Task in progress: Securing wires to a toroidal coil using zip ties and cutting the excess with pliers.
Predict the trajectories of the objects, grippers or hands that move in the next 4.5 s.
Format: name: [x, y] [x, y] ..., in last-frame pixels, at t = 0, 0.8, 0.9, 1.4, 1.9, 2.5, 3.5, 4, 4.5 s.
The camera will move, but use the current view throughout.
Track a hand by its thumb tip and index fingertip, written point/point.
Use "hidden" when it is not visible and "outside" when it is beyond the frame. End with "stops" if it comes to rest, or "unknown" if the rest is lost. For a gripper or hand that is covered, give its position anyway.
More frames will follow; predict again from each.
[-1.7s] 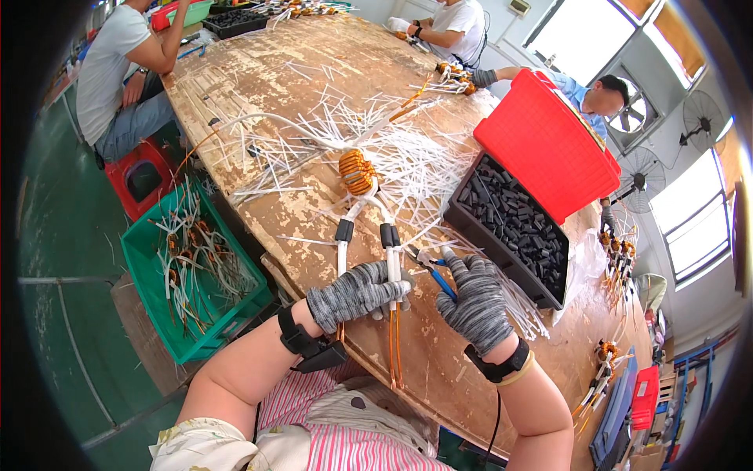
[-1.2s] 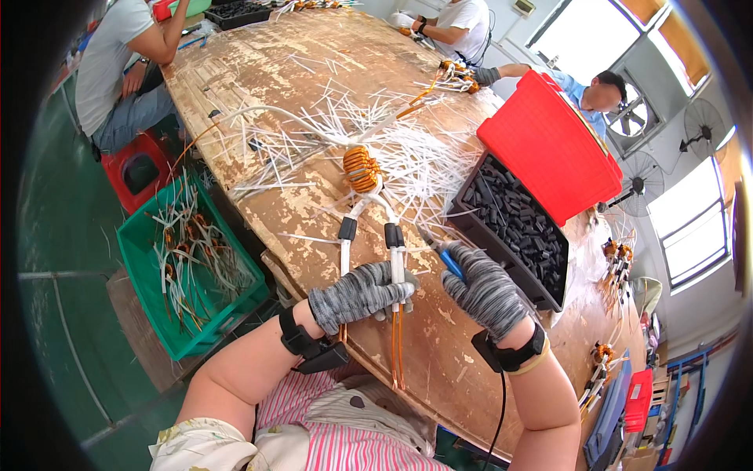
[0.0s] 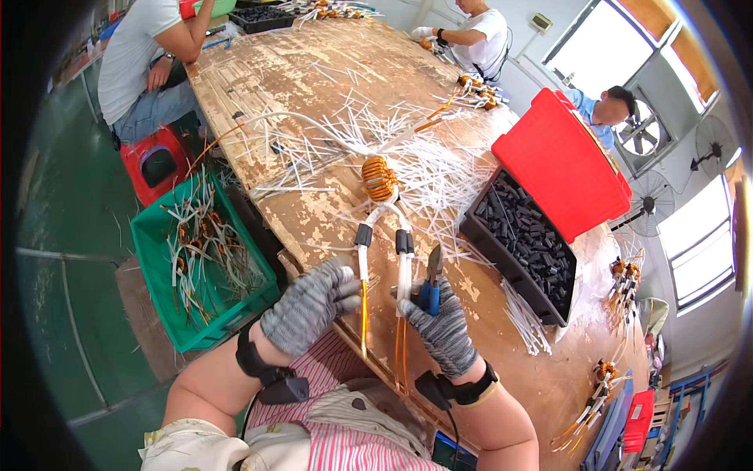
copper toroidal coil with white-sleeved wires: [378, 179] [403, 191] [404, 190] [396, 189] [396, 190] [399, 194] [415, 216] [499, 240] [648, 384]
blue-handled cutting pliers: [432, 285] [489, 300] [489, 289] [437, 265] [446, 234] [422, 231] [483, 322] stops
left hand: [339, 270]/[355, 266] [414, 271]/[412, 269] [416, 274]/[416, 272] [417, 279]/[416, 278] [420, 285]/[418, 282] [416, 284]/[414, 280] [374, 269]/[380, 243] [383, 348]/[397, 321] [388, 316]/[399, 300]
right hand: [406, 303]/[414, 289] [479, 300]/[486, 284] [478, 297]/[483, 278] [457, 284]/[450, 237] [462, 251]/[465, 227] [439, 254]/[448, 253] [419, 266]/[421, 261] [451, 305]/[450, 274] [616, 404]/[618, 391]

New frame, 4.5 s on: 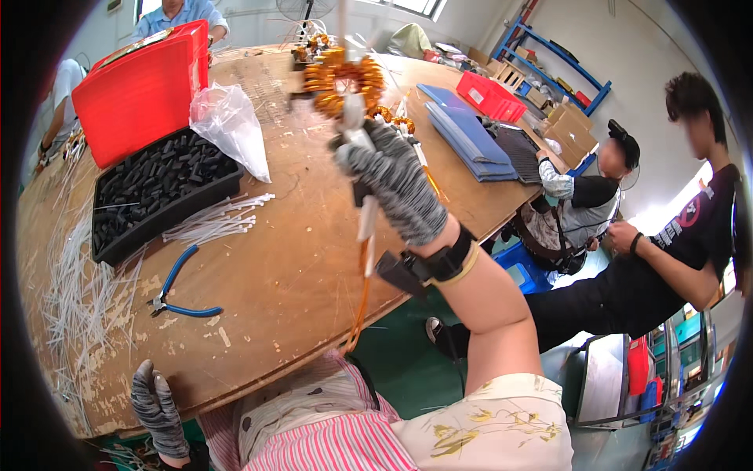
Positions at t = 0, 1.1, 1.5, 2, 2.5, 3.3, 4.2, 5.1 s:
copper toroidal coil with white-sleeved wires: [344, 85] [350, 133] [354, 132] [354, 132] [354, 132] [350, 130] [356, 124] [356, 124]
blue-handled cutting pliers: [178, 293] [178, 293] [178, 293] [178, 293] [178, 293] [178, 293] [178, 293] [320, 176]
left hand: [156, 382]/[145, 365] [157, 379]/[149, 364] [154, 372]/[148, 360] [159, 366]/[154, 359] [162, 369]/[156, 361] [167, 373]/[162, 365] [174, 371]/[169, 365] [174, 373]/[168, 366]
right hand: [340, 152]/[337, 136] [356, 165]/[370, 134] [328, 199]/[338, 164] [330, 195]/[347, 164] [354, 177]/[372, 149] [355, 147]/[355, 138] [299, 169]/[297, 145] [329, 197]/[309, 184]

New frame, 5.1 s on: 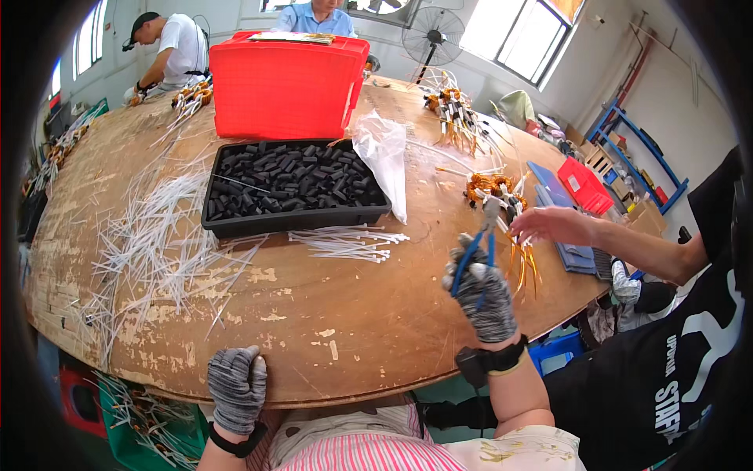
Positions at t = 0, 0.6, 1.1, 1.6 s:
blue-handled cutting pliers: [481, 244] [535, 262] hidden hidden
left hand: [259, 363]/[255, 355] [258, 361]/[255, 354] [256, 365]/[251, 355] [183, 454]/[176, 456]
right hand: [482, 262]/[460, 243] [546, 267]/[526, 243] [486, 329]/[446, 298] [306, 377]/[293, 380]

